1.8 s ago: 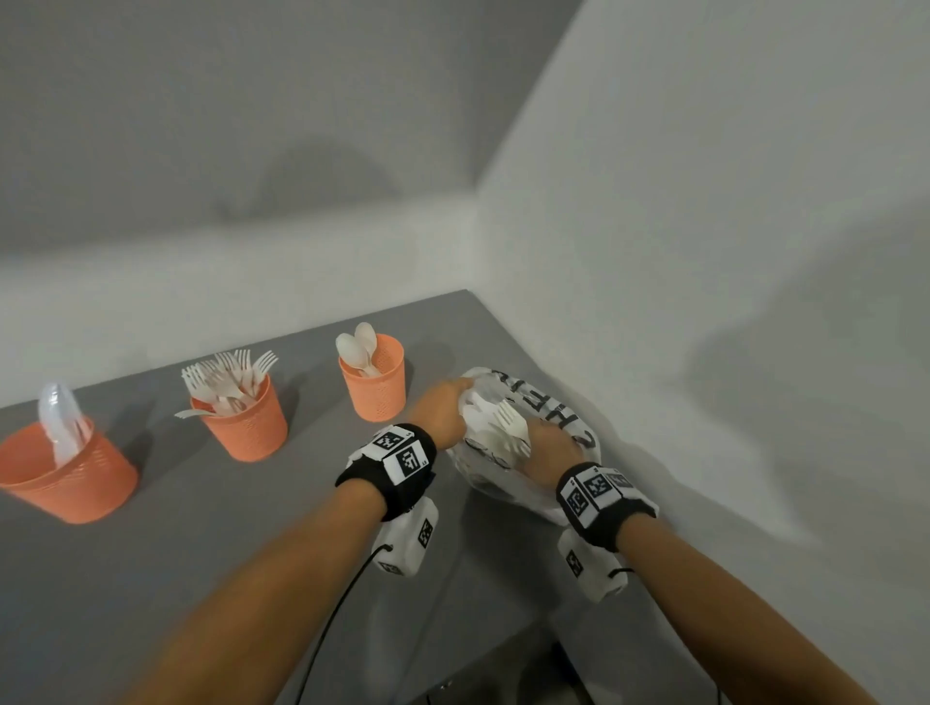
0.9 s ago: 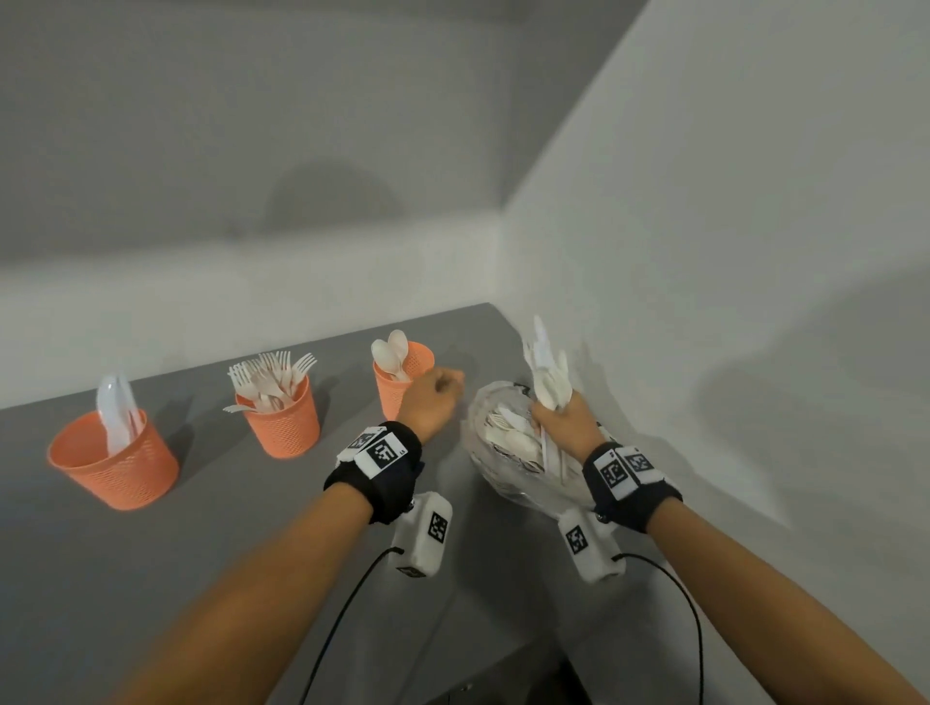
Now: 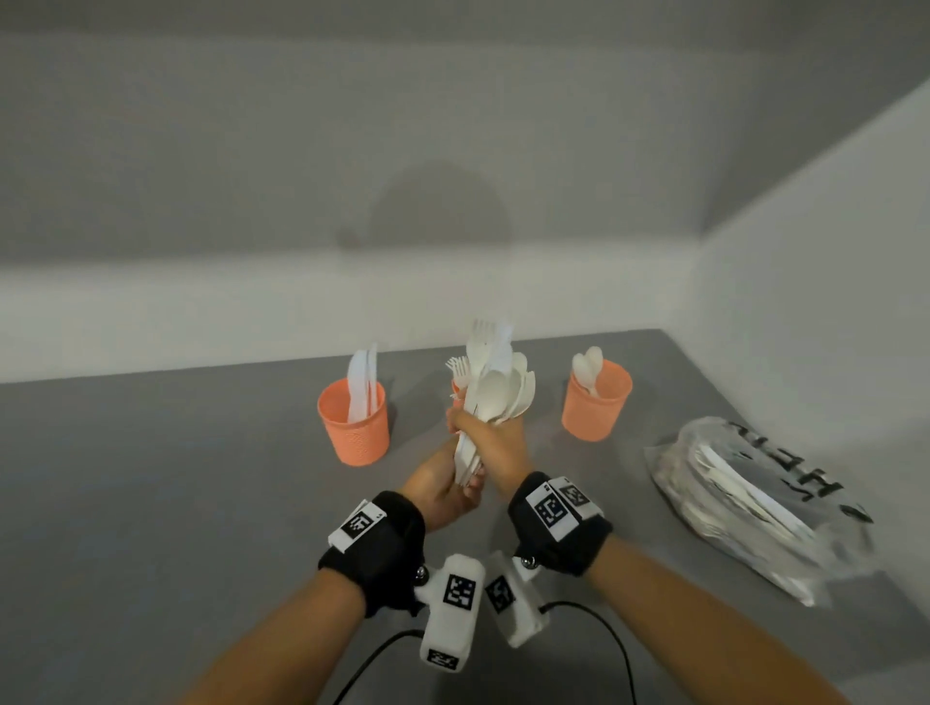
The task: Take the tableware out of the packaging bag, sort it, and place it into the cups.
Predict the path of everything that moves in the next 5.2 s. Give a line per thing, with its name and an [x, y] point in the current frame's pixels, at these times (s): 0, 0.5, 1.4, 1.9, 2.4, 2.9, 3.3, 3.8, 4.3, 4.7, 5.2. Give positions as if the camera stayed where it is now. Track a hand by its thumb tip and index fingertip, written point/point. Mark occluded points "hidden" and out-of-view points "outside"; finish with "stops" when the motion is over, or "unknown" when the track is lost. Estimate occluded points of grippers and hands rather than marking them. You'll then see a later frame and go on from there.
bunch of mixed white plastic cutlery: [487, 400] [498, 398] [492, 418] [498, 414] [489, 392] [494, 381] [491, 380] [480, 378] [463, 388] [476, 400] [479, 400]
few white plastic knives: hidden hidden hidden hidden hidden [440, 331] [334, 308] [332, 336] [334, 373] [334, 373] hidden
white plastic knife: hidden hidden hidden hidden hidden hidden hidden hidden hidden [438, 364] [317, 289]
left hand: [468, 433]/[483, 444] [440, 441]/[451, 451] [462, 358]/[468, 369] [476, 362]/[478, 375] [449, 321]/[454, 328] [421, 303]/[438, 308] [309, 288]/[316, 281] [347, 331]/[343, 340] [389, 326]/[388, 323] [438, 348]/[443, 348] [297, 261]/[269, 233]
right hand: [445, 419]/[457, 402] [462, 395]/[462, 401] [474, 445]/[447, 427] [478, 425]/[454, 425] [470, 390]/[444, 398] [467, 381]/[451, 392] [471, 385]/[456, 396] [462, 383]/[449, 389] [442, 394]/[424, 399] [452, 391]/[424, 406] [453, 387]/[453, 410]

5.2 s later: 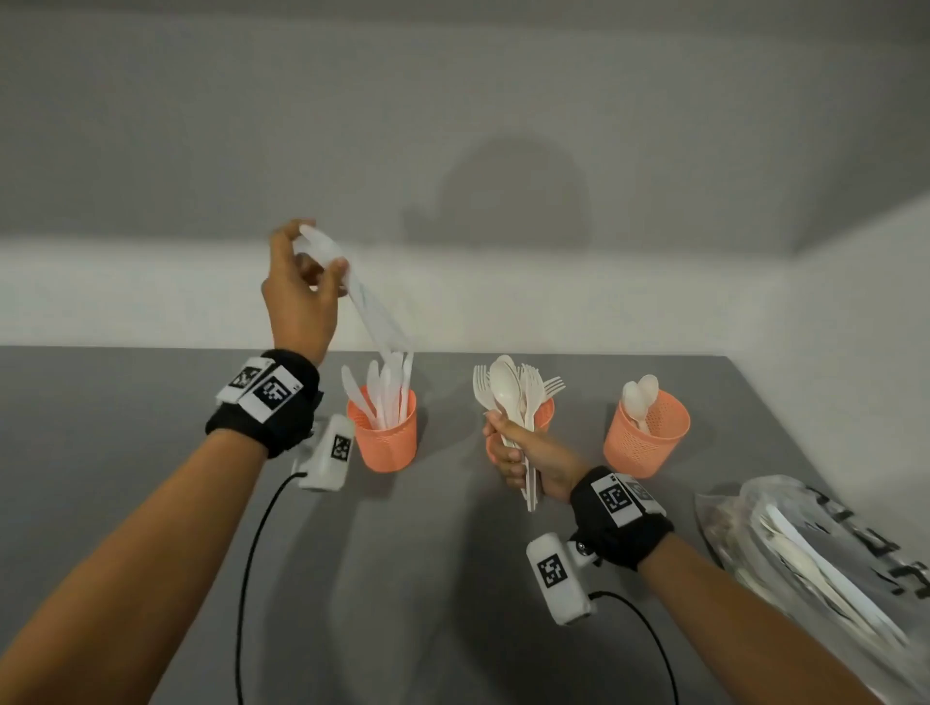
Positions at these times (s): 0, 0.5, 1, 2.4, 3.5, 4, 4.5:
bunch of mixed white plastic cutlery: [514, 424] [516, 417] [514, 418] [577, 450] [697, 388] [650, 402] hidden
white plastic knife: [353, 291] [390, 386] hidden hidden hidden hidden hidden
few white plastic forks: hidden hidden hidden [497, 411] [531, 365] [528, 367] hidden
left hand: [335, 260]/[309, 228] [378, 352]/[381, 331] [449, 365]/[459, 372] [530, 385]/[533, 401] [537, 353]/[554, 346] [539, 371]/[532, 342] [563, 383]/[536, 367]
right hand: [488, 407]/[484, 433] [490, 402]/[489, 425] [489, 403]/[480, 421] [570, 423]/[553, 443] [690, 373]/[686, 360] [664, 380]/[661, 360] [632, 380]/[650, 360]

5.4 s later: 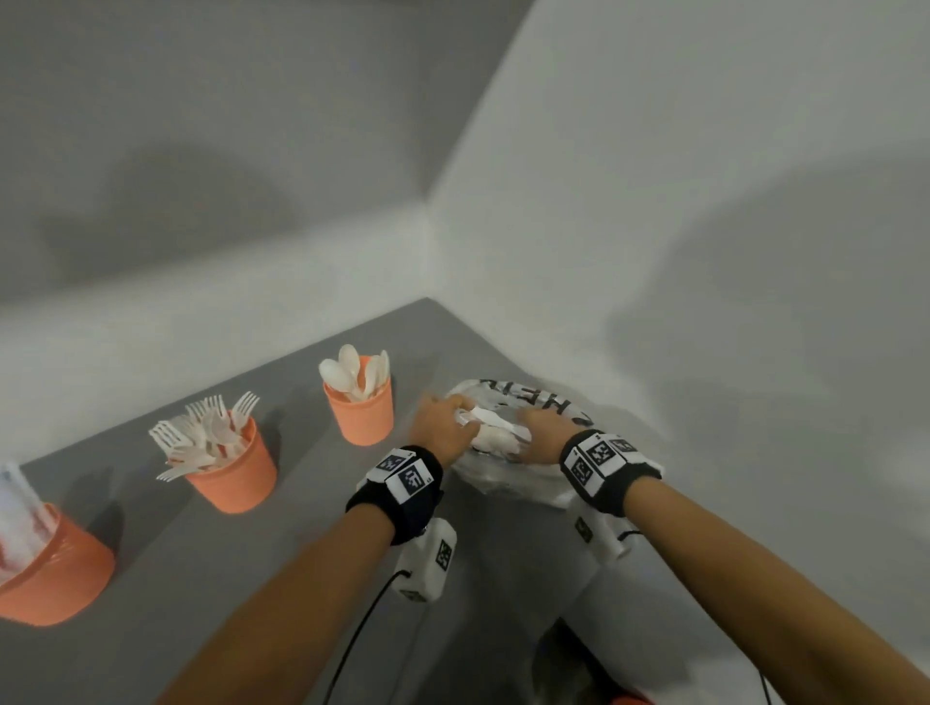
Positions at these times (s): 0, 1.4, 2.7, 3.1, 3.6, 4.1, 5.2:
clear plastic bag with black lettering: [523, 440] [517, 446] [518, 450] [513, 446] [541, 436] stops
bunch of white plastic cutlery, mostly spoons: [497, 432] [491, 437] [532, 400] [563, 354] [404, 363] [224, 455] [175, 538]
left hand: [474, 423]/[472, 405] [447, 438]/[452, 410] [500, 459]/[499, 448] [493, 457]/[497, 452] [358, 414]/[411, 428] [191, 469]/[235, 483] [92, 478]/[79, 502]
right hand: [510, 448]/[514, 428] [497, 467]/[498, 436] [514, 421]/[511, 410] [536, 353]/[538, 358] [362, 367]/[375, 363] [192, 479]/[184, 469] [148, 574]/[164, 571]

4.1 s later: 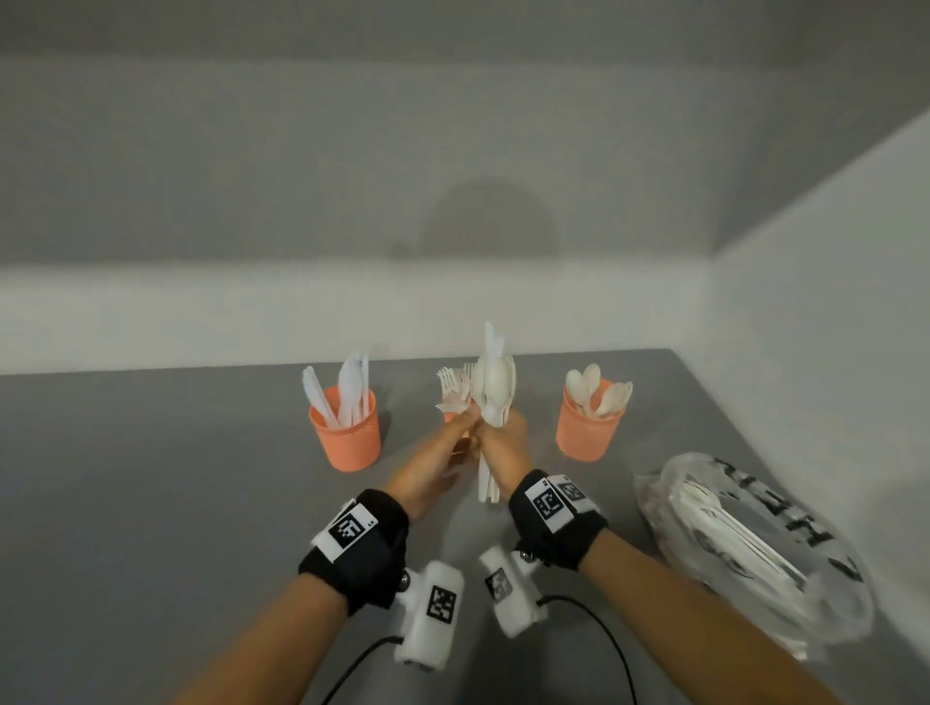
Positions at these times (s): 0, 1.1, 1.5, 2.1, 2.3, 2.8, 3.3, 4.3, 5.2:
bunch of white plastic cutlery, mostly spoons: [493, 407] [432, 454] [441, 465] [425, 464] [417, 459] [425, 438] [413, 422] [407, 432] [452, 435]
pair of white plastic knives: hidden hidden [338, 400] [386, 436] [384, 428] [291, 348] [333, 375] [336, 385] hidden
left hand: [478, 406]/[490, 431] [418, 384]/[411, 395] [326, 332]/[337, 337] [381, 386]/[399, 398] [389, 392]/[399, 404] [283, 302]/[293, 307] [332, 368]/[339, 351] [432, 389]/[430, 412] [447, 394]/[450, 405]
right hand: [465, 414]/[462, 404] [417, 465]/[428, 469] [423, 449]/[442, 472] [409, 447]/[391, 450] [401, 444]/[388, 449] [402, 426]/[413, 437] [404, 424]/[409, 432] [413, 422]/[402, 449] [456, 420]/[436, 437]

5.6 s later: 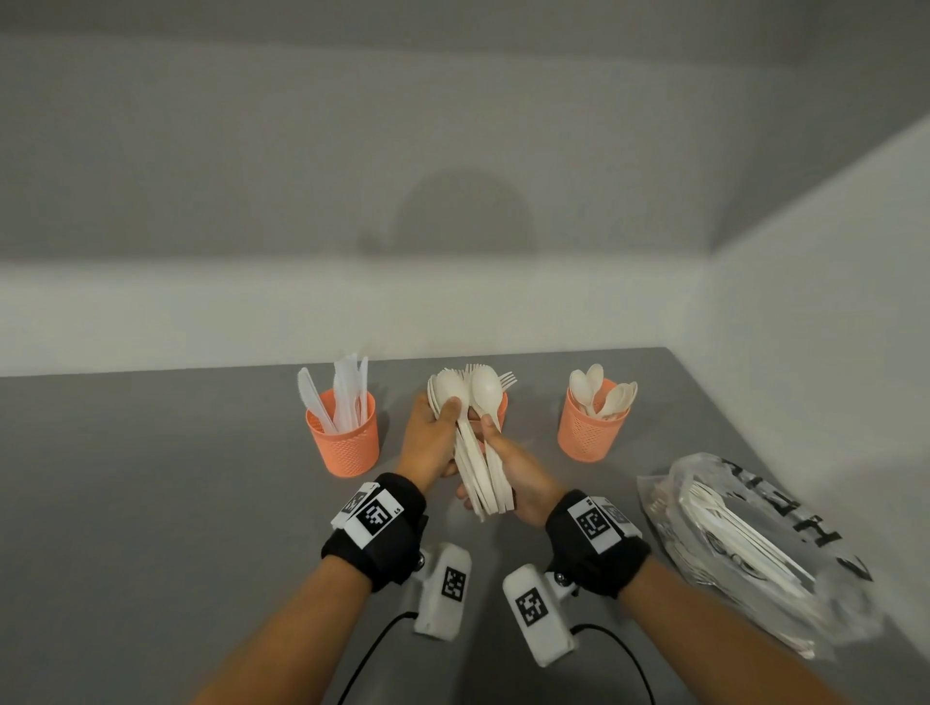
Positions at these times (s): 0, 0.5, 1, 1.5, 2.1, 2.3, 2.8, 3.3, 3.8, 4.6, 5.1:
bunch of white plastic cutlery, mostly spoons: [474, 439] [508, 446] [560, 438] [621, 342] [618, 373] [627, 389] [627, 389] [627, 389] [627, 389] [627, 389] hidden
bunch of white plastic forks and knives: hidden hidden hidden hidden hidden hidden hidden [710, 508] [704, 501] [778, 439] [570, 403]
left hand: [454, 396]/[453, 389] [508, 406]/[515, 406] [558, 411]/[558, 411] [601, 308]/[597, 312] [608, 376]/[603, 354] [613, 377]/[619, 355] [641, 394]/[623, 360] [707, 491]/[716, 476] [670, 496]/[685, 461] [667, 433]/[673, 436] [529, 425]/[567, 438]
right hand: [485, 412]/[447, 438] [499, 434]/[492, 472] [635, 467]/[627, 469] [736, 550]/[742, 511] [715, 560]/[729, 493] [714, 560]/[727, 494] [715, 555]/[725, 492] [715, 544]/[721, 515] [707, 528]/[710, 500] [741, 433]/[751, 437] [537, 403]/[544, 399]

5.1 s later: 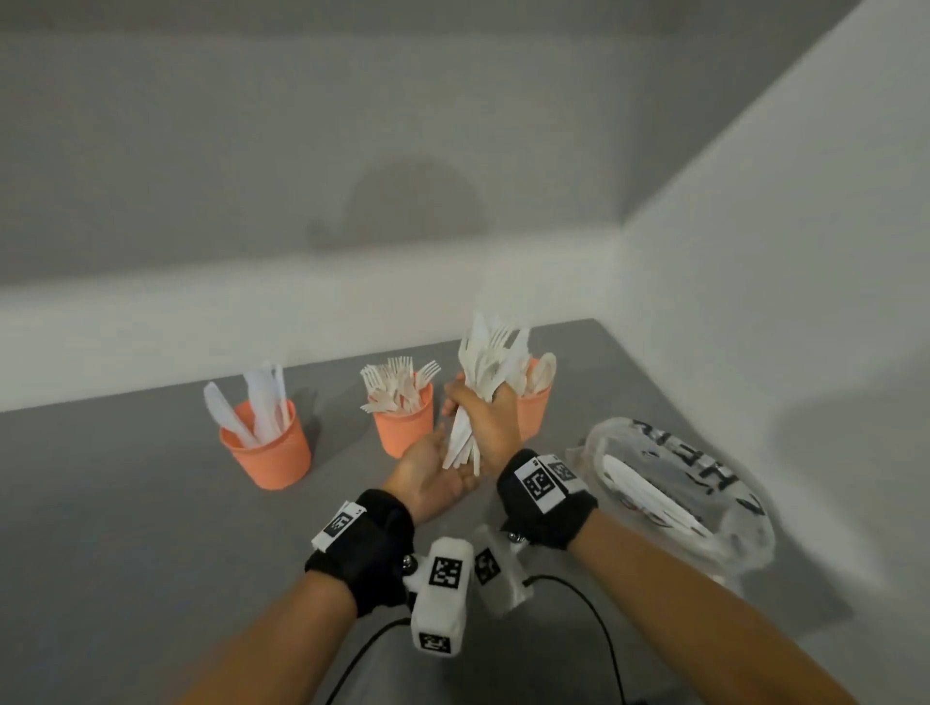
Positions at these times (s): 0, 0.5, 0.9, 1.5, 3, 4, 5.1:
bunch of white plastic forks and knives: [480, 390] [434, 411] [420, 438] [432, 427] [448, 426] [460, 415] [454, 424]
few white plastic knives: hidden hidden hidden hidden [424, 365] [401, 367] [371, 395]
left hand: [446, 416]/[485, 424] [444, 417]/[442, 410] [431, 411]/[433, 408] [433, 388]/[399, 377] [448, 369]/[431, 389] [385, 322]/[408, 349] [402, 345]/[410, 361]
right hand: [448, 394]/[452, 389] [415, 421]/[417, 410] [392, 458]/[395, 432] [411, 436]/[408, 447] [425, 436]/[430, 445] [457, 377]/[426, 402] [437, 377]/[416, 408]

